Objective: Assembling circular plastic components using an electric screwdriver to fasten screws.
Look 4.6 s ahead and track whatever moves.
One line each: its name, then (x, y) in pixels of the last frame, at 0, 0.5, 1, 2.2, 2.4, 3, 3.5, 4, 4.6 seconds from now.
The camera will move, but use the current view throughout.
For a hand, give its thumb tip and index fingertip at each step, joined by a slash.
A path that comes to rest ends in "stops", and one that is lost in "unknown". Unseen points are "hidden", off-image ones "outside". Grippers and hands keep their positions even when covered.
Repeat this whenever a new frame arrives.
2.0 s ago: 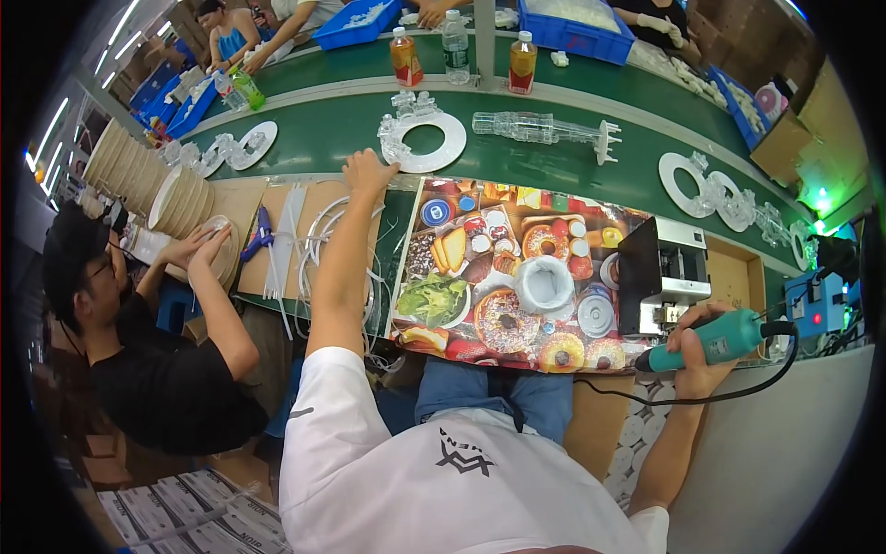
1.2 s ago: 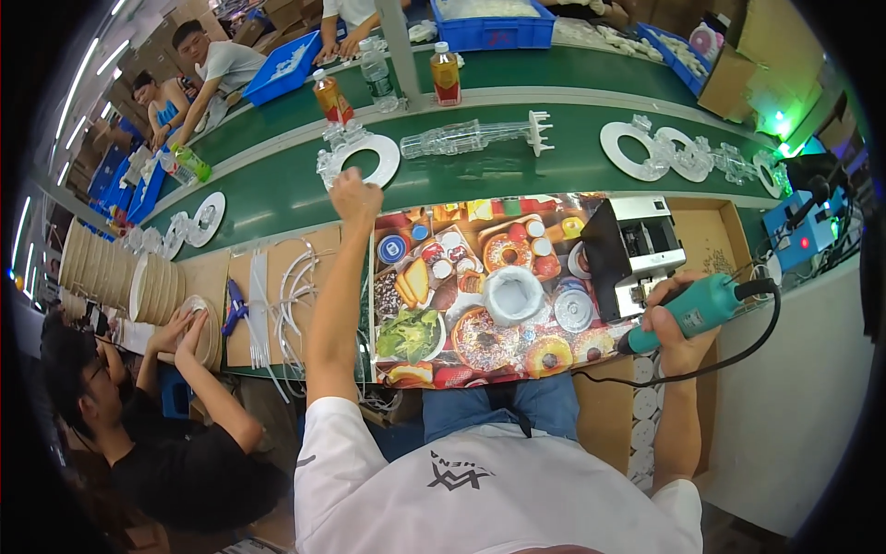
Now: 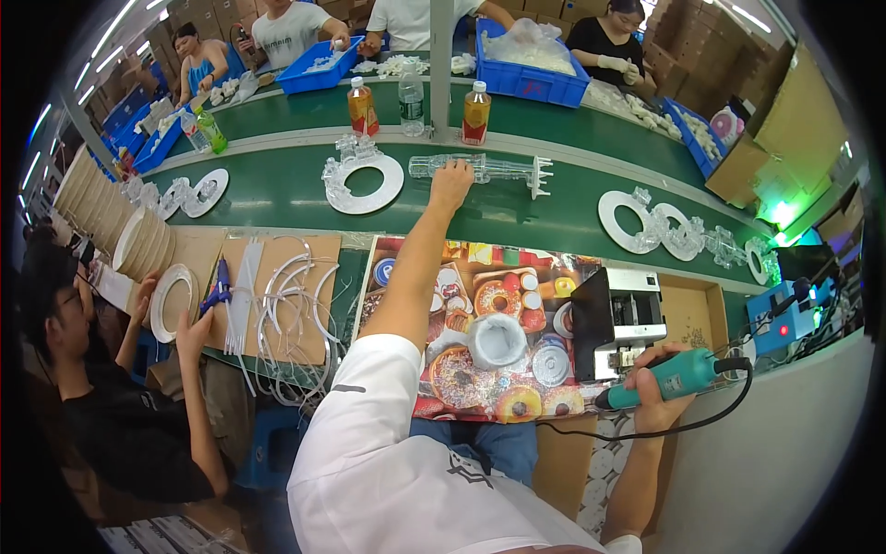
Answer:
teal electric screwdriver: (667, 379) (667, 379) hidden (639, 367) (633, 344) (637, 317) (646, 305) (641, 288) (646, 286)
left hand: (462, 178)/(462, 173) (456, 154)/(456, 142) (426, 203)/(422, 192) (421, 150)/(416, 133) (450, 231)/(448, 210) (487, 298)/(489, 276) (503, 354)/(516, 318) (493, 356)/(498, 327) (483, 360)/(488, 333)
right hand: (637, 373)/(671, 344) (656, 363)/(682, 329) (673, 351)/(687, 319) (600, 362)/(628, 322) (588, 339)/(609, 310) (594, 314)/(617, 279) (603, 308)/(627, 273) (605, 310)/(616, 275) (693, 259)/(699, 238)

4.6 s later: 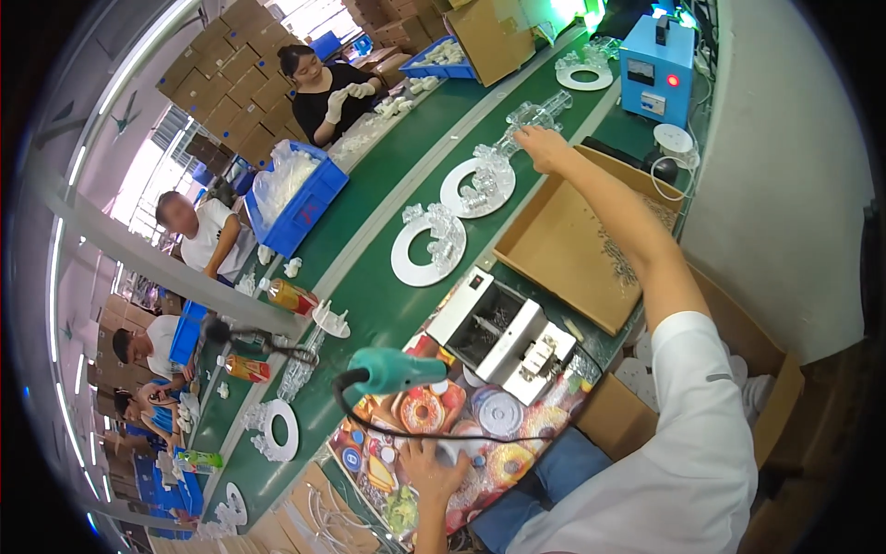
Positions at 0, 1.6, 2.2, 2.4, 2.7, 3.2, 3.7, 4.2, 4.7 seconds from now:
clear plastic column: (533, 120) (656, 102) (489, 541) (423, 518) (409, 520) (415, 522) (440, 525) (379, 541) outside
left hand: (459, 452)/(438, 436) (468, 446)/(430, 424) (364, 490)/(389, 450) (327, 502)/(335, 481) (309, 508)/(321, 488) (307, 508)/(318, 509) (316, 527)/(328, 508) outside outside
right hand: (534, 158)/(516, 138) (739, 47)/(716, 16) outside/(597, 515) (517, 528)/(491, 471) (491, 524)/(466, 478) (479, 516)/(466, 492) (503, 514)/(480, 480) (664, 307)/(667, 299) (655, 295)/(656, 295)

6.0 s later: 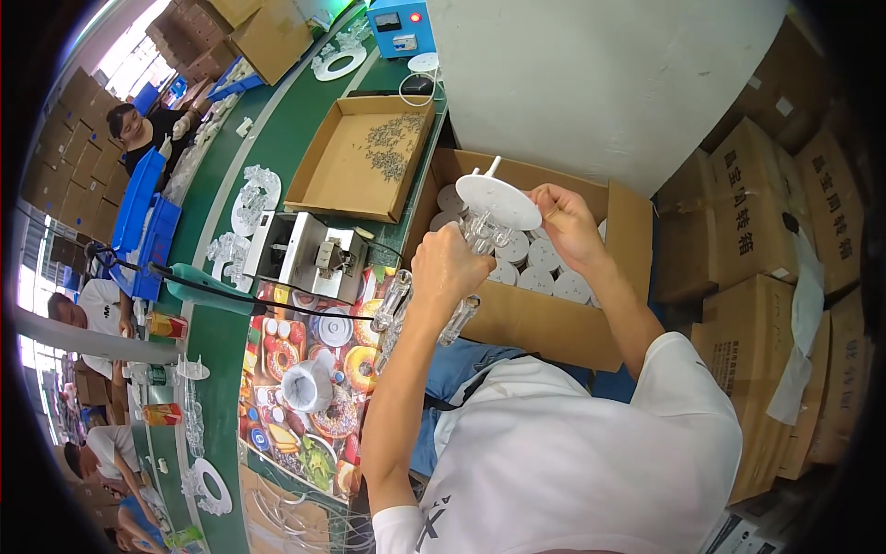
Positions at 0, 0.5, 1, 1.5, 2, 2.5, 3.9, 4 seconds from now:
teal electric screwdriver: (210, 289) (210, 289) (210, 289) (210, 289) (210, 289) (204, 278) (266, 220) (258, 222)
clear plastic column: (432, 294) (443, 297) (446, 302) (447, 306) (423, 346) (247, 436) (277, 386) (279, 386)
white disc with pegs: (498, 202) (498, 212) (488, 219) (480, 228) (412, 259) (176, 468) (227, 402) (227, 402)
left hand: (483, 261)/(459, 249) (487, 265)/(466, 259) (489, 267)/(468, 261) (487, 268)/(470, 264) (433, 280)/(414, 255) (192, 419)/(173, 419) (247, 378)/(235, 374) (248, 381)/(234, 376)
right hand: (543, 190)/(532, 206) (532, 199)/(520, 214) (518, 203)/(519, 224) (508, 218)/(506, 229) (503, 206)/(480, 166) (218, 301)/(194, 276) (269, 236)/(252, 203) (261, 236)/(243, 202)

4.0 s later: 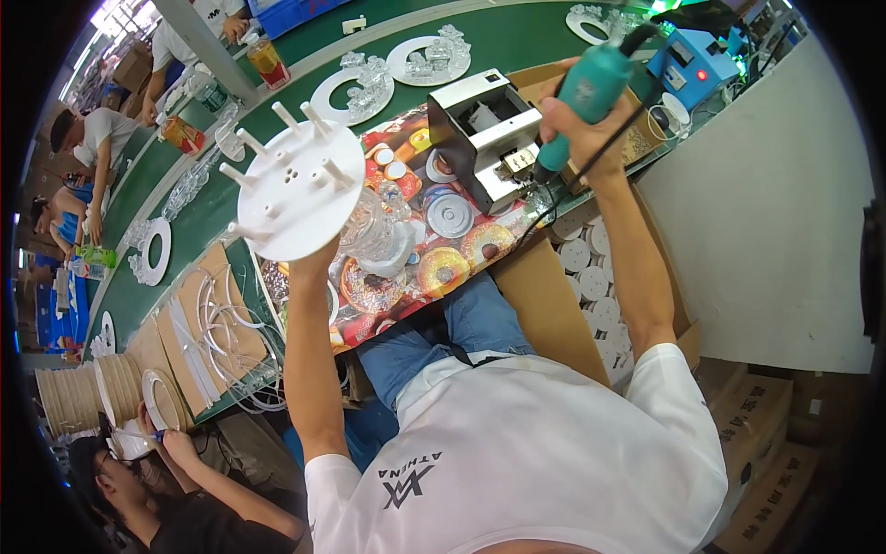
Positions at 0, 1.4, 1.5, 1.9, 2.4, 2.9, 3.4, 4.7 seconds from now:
teal electric screwdriver: (583, 102) (150, 38) (138, 59) (137, 75) (133, 47) (577, 101) (572, 108) hidden
clear plastic column: (365, 222) (378, 243) (376, 244) (377, 246) (373, 241) (369, 230) (370, 224) (379, 245)
white disc with pegs: (300, 190) (358, 172) (355, 175) (357, 173) (346, 174) (313, 183) (299, 197) (351, 172)
left hand: (340, 189)/(327, 170) (395, 196)/(336, 150) (394, 198)/(332, 152) (393, 197)/(345, 151) (382, 192)/(333, 149) (355, 195)/(327, 155) (352, 181)/(349, 176) (386, 196)/(328, 155)

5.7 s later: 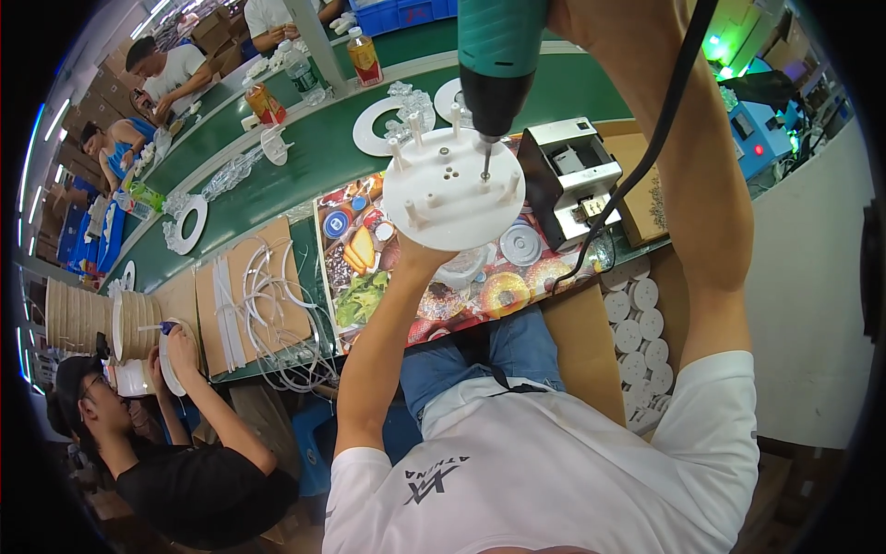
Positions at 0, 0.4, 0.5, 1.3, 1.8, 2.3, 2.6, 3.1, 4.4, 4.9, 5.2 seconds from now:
teal electric screwdriver: hidden hidden hidden (660, 166) (691, 160) (524, 29) (408, 29) (395, 48) (661, 184) (568, 159) (531, 125)
clear plastic column: (461, 262) (459, 262) (460, 261) (471, 239) (465, 240) (463, 256) (458, 257) (459, 258) (434, 220) (302, 188) (299, 194)
white disc with pegs: (453, 188) (444, 190) (440, 189) (412, 193) (416, 187) (452, 185) (452, 185) (452, 187) (396, 139) (175, 187) (280, 170)
left hand: (478, 218)/(439, 165) (472, 221)/(442, 171) (470, 219)/(445, 170) (459, 190)/(444, 169) (452, 197)/(441, 175) (481, 214)/(461, 164) (481, 215)/(453, 166) (483, 215)/(462, 168) (437, 157)/(398, 118) (242, 152)/(243, 144) (249, 169)/(265, 125)

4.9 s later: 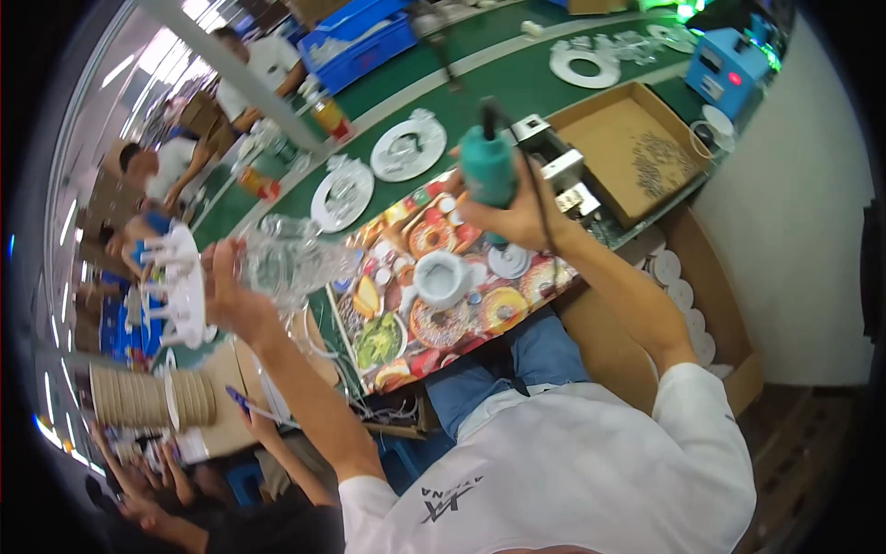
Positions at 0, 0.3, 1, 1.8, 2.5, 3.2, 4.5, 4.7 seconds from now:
teal electric screwdriver: (489, 177) (454, 153) (485, 129) stops
clear plastic column: (284, 263) (283, 269) (282, 282) (225, 262) (322, 110) (426, 95) (436, 104) (436, 104)
white disc with pegs: (184, 287) (269, 249) (323, 231) (228, 208) (399, 62) (490, 72) (487, 89) (487, 89)
left hand: (228, 247)/(228, 240) (244, 254)/(244, 217) (338, 227)/(318, 217) (245, 208)/(223, 201) (379, 76)/(374, 68) (468, 91)/(470, 72) (372, 110)/(370, 95) (329, 158)/(329, 142)
right hand: (460, 211)/(456, 158) (437, 196)/(431, 148) (527, 152)/(509, 96) (687, 170)/(691, 142) (614, 177)/(613, 161) (696, 313)/(704, 300) (676, 211)/(679, 192) (667, 120)/(664, 101)

